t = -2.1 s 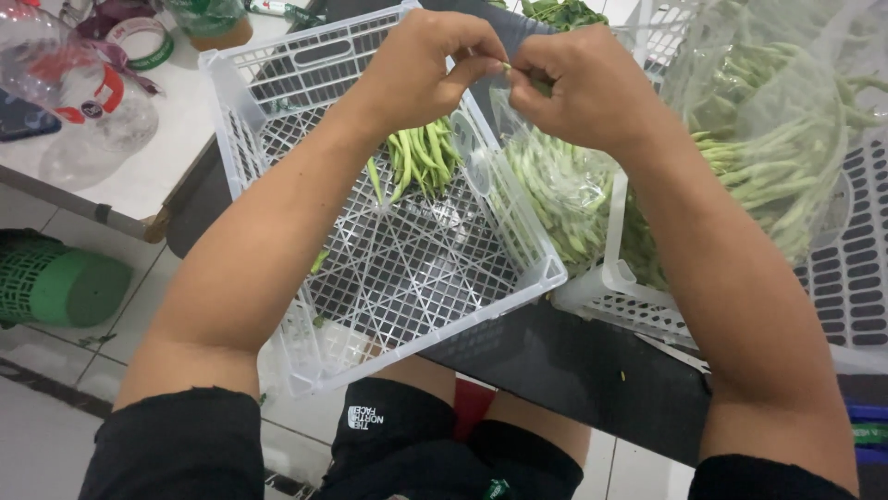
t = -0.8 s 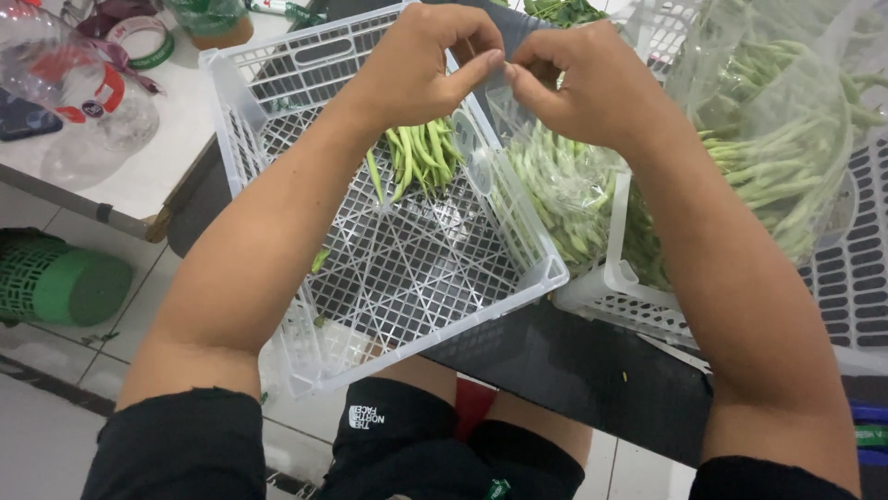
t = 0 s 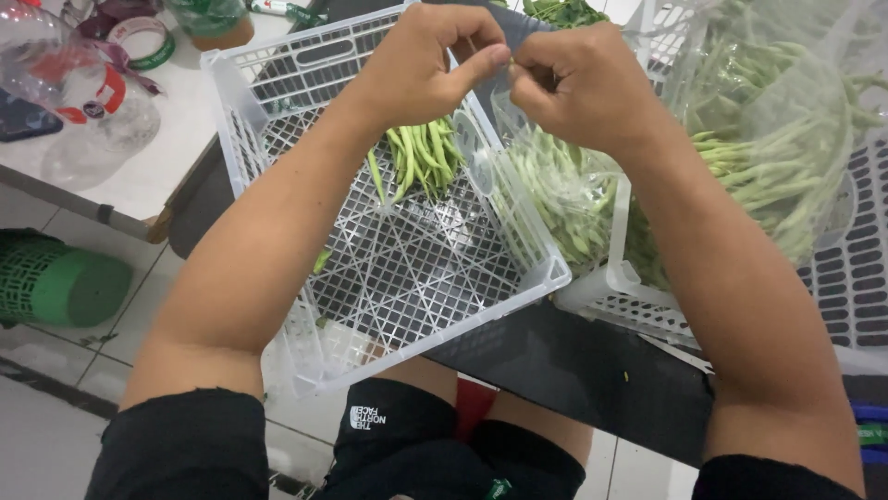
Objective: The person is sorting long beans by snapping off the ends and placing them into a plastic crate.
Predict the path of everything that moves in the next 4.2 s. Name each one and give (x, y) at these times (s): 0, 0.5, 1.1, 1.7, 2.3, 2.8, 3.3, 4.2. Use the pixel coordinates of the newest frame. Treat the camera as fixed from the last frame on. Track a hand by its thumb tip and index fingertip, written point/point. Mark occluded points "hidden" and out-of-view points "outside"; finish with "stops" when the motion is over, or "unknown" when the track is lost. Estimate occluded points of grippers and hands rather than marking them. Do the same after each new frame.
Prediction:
green bean: (515, 64) (511, 63) (500, 53) (503, 47) (465, 41) (471, 17) hidden hidden
left hand: (511, 54)/(501, 66) (507, 49)/(500, 64) (511, 62)/(508, 64) (509, 62)/(506, 65) (474, 34)/(474, 46) (478, 12)/(469, 32) (434, 75)/(415, 95) (446, 106)/(422, 114)
right hand: (522, 71)/(551, 94) (511, 72)/(546, 102) (510, 73)/(548, 103) (505, 72)/(548, 106) (484, 91)/(509, 124) (492, 90)/(499, 83) (540, 142)/(551, 148) (559, 139)/(573, 130)

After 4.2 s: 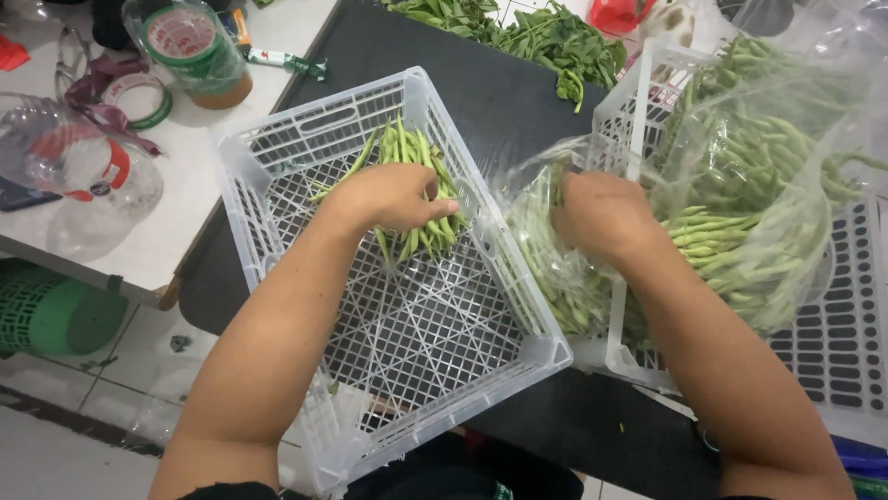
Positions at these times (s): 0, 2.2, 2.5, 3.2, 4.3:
green bean: hidden hidden hidden (455, 234) (493, 200)
right hand: (561, 224)/(574, 210) (573, 233)/(567, 225) (572, 188)/(568, 182) (486, 247)/(472, 245) (510, 202)/(521, 209)

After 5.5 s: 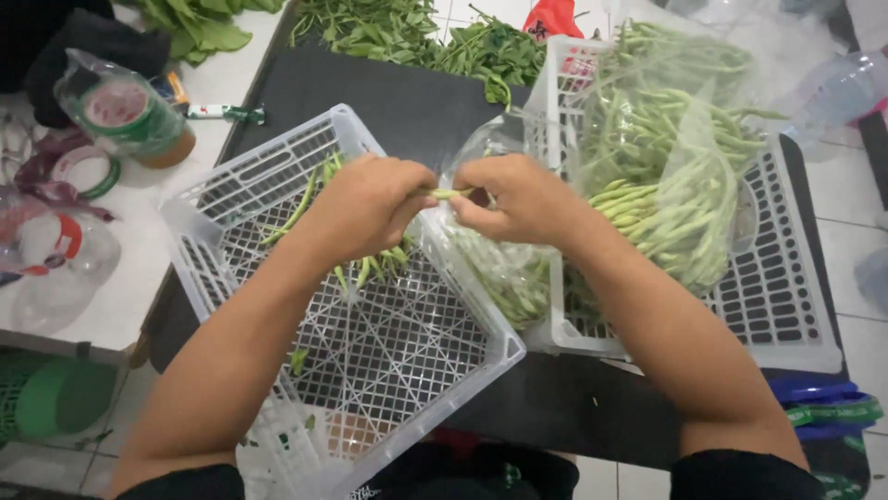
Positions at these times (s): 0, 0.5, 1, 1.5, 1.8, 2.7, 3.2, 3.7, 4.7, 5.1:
green bean: (445, 193) (445, 196) (433, 204) (434, 200) (442, 214) (443, 205) (449, 204) (460, 193) (472, 178) (469, 181)
left hand: (433, 202)/(428, 199) (435, 204)/(438, 203) (428, 217)/(420, 216) (427, 216)/(403, 225) (430, 227)/(413, 232) (429, 217)/(411, 227) (444, 219)/(422, 233) (439, 202)/(441, 237) (449, 210)/(432, 244) (455, 217)/(431, 257)
right hand: (450, 202)/(458, 204) (453, 209)/(453, 206) (450, 216)/(439, 202) (441, 209)/(445, 202) (433, 227)/(448, 217) (427, 211)/(444, 216) (435, 211)/(455, 228) (454, 189)/(476, 225) (447, 177)/(463, 230) (444, 176)/(469, 221)

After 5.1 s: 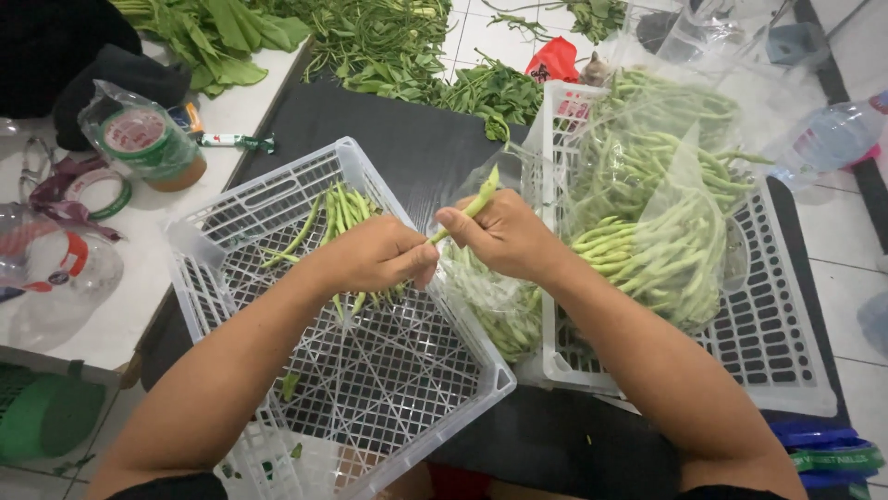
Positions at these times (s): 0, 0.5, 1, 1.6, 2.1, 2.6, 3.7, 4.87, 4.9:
green bean: (462, 214) (461, 224) (460, 229) (446, 247) (429, 232) (417, 231) (436, 256) stops
left hand: (447, 247)/(423, 285) (438, 233)/(423, 280) (436, 234)/(429, 266) (454, 268)/(429, 260) (434, 235)/(422, 249) (432, 226)/(417, 254) (427, 216)/(423, 241) (426, 227)/(440, 235) (425, 228)/(441, 235)
right hand: (438, 208)/(461, 252) (427, 232)/(448, 258) (436, 250)/(459, 268) (433, 290)/(477, 282) (423, 266)/(457, 273) (421, 267)/(445, 282) (426, 266)/(463, 280) (429, 250)/(446, 276) (429, 250)/(445, 277)

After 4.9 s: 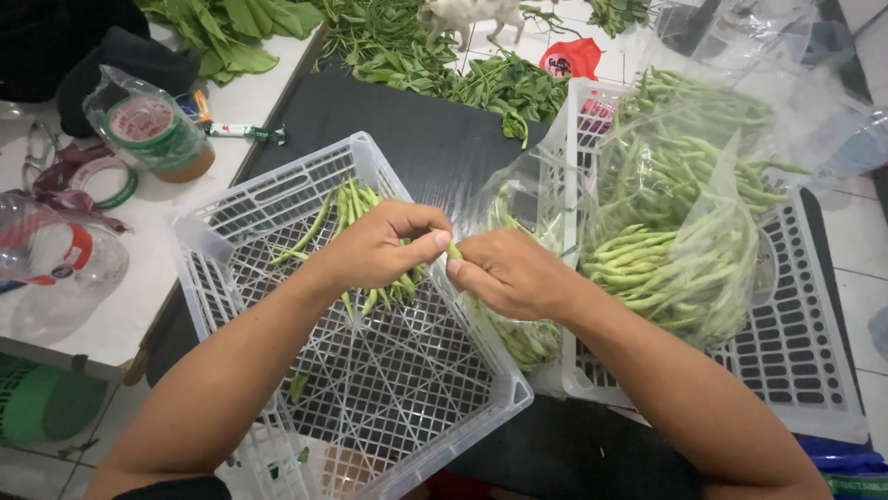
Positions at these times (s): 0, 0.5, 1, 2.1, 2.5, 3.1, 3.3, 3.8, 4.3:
green bean: (459, 264) (455, 266) (455, 261) (436, 219) (426, 214) (389, 205) (390, 205) hidden hidden
left hand: (445, 235)/(462, 242) (452, 245)/(466, 254) (450, 248)/(448, 259) (412, 198)/(423, 196) (407, 198)/(417, 195) (392, 186)/(403, 179) (389, 184)/(406, 171) (393, 207)/(408, 181) (376, 199)/(385, 153)
right hand: (449, 259)/(464, 287) (446, 253)/(462, 281) (443, 262)/(468, 282) (448, 244)/(470, 256) (455, 230)/(477, 249) (496, 267)/(503, 252) (506, 264)/(496, 235) (505, 266)/(502, 230) (492, 239)/(496, 229)

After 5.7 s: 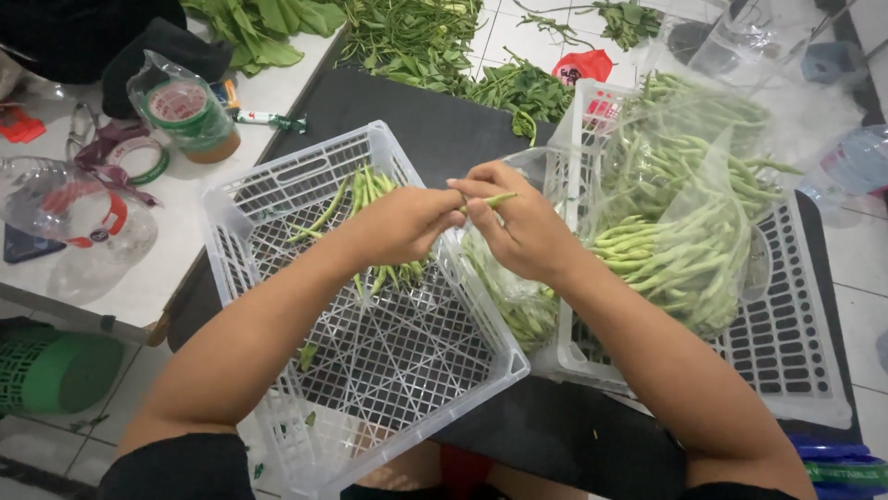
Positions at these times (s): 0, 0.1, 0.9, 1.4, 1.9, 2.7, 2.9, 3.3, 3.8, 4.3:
green bean: (484, 203) (488, 208) (493, 214) (499, 212) (508, 205) (519, 213) (516, 197) (528, 193) (520, 188) (509, 177)
left hand: (457, 216)/(460, 222) (466, 222)/(466, 230) (475, 225)/(470, 234) (482, 231)/(472, 242) (483, 232)/(480, 245) (495, 233)/(501, 251) (489, 230)/(490, 255) (491, 238)/(497, 249) (475, 228)/(474, 201) (482, 234)/(467, 202)
right hand: (473, 200)/(452, 183) (475, 207)/(447, 177) (482, 211)/(449, 160) (484, 199)/(453, 166) (485, 204)/(449, 180) (495, 212)/(458, 180) (498, 216)/(461, 203) (494, 208)/(472, 244) (473, 187)/(449, 229) (462, 194)/(453, 231)

